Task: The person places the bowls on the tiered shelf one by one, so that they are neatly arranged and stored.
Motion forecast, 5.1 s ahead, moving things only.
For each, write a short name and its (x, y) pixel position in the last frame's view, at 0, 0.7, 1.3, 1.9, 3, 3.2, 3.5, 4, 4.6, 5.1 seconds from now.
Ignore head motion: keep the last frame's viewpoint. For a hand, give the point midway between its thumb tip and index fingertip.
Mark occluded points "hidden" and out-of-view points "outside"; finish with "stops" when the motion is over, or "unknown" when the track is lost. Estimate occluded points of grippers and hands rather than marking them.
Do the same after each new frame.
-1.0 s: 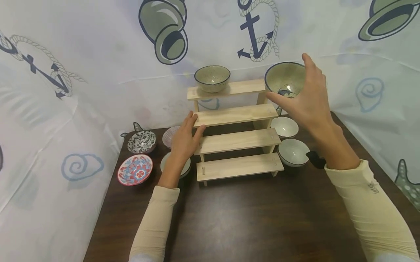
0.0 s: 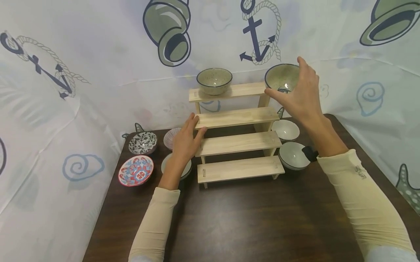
olive-green bowl with blue rim: (284, 81) (279, 81) (275, 79) (272, 78) (261, 75) (259, 74) (256, 76) stops
right hand: (276, 73) (272, 73) (268, 71) (264, 69) (254, 66) (252, 66) (249, 67) (248, 68) (256, 80) (262, 93)

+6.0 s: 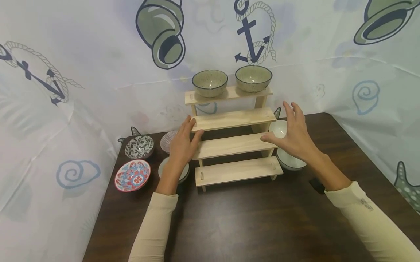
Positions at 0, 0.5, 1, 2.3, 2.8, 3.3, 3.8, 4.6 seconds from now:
pale white bowl with dark rim: (291, 159) (291, 159) (291, 159) (291, 159) (290, 156) (293, 155) (302, 146) (307, 135)
right hand: (267, 119) (276, 129) (283, 137) (285, 151) (287, 154) (289, 153) (298, 144) (302, 131)

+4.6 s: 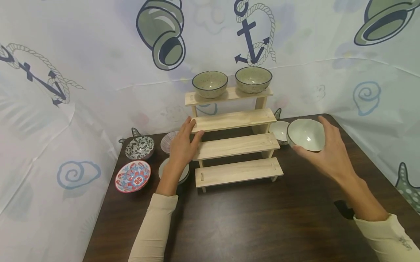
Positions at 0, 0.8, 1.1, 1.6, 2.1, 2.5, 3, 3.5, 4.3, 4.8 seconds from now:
pale white bowl with dark rim: (306, 136) (302, 134) (298, 132) (289, 131) (278, 124) (267, 122) (255, 118) (247, 118) (238, 117) (230, 115)
right hand: (302, 132) (296, 130) (293, 128) (283, 126) (272, 121) (262, 118) (248, 114) (241, 112) (233, 112) (224, 113)

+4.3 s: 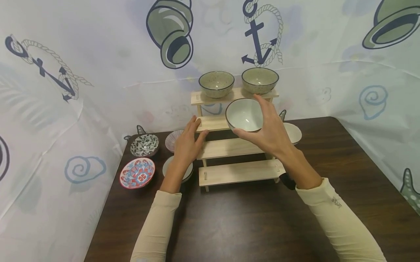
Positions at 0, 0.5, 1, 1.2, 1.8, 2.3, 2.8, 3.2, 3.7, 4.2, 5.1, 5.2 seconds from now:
pale white bowl with dark rim: (245, 116) (237, 115) (230, 114) (228, 115) (223, 114) (219, 115) stops
right hand: (239, 112) (230, 112) (224, 112) (222, 112) (216, 112) (213, 112) (211, 112) (211, 112) (221, 110) (231, 112) (242, 118) (244, 118)

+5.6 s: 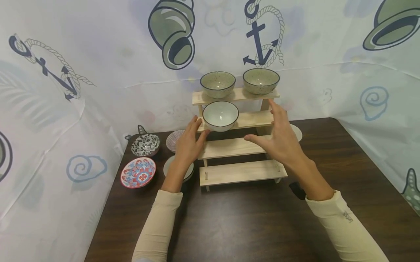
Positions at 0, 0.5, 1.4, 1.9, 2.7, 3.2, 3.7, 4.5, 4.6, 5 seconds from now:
cream-white bowl with thin dark rim: (296, 133) (296, 133) (296, 133) (296, 133) (296, 133) (296, 133) (296, 133) (296, 133) (296, 133) (279, 133)
right hand: (252, 119) (259, 119) (271, 119) unknown

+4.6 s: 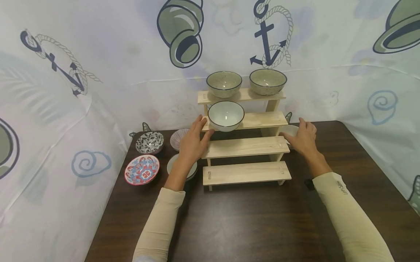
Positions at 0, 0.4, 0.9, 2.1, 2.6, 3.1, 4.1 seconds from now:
cream-white bowl with thin dark rim: (291, 134) (291, 134) (290, 135) (307, 133) (306, 131) (308, 129) (310, 127)
right hand: (286, 126) (286, 130) (285, 133) (301, 130) (301, 127) (302, 125) (305, 123)

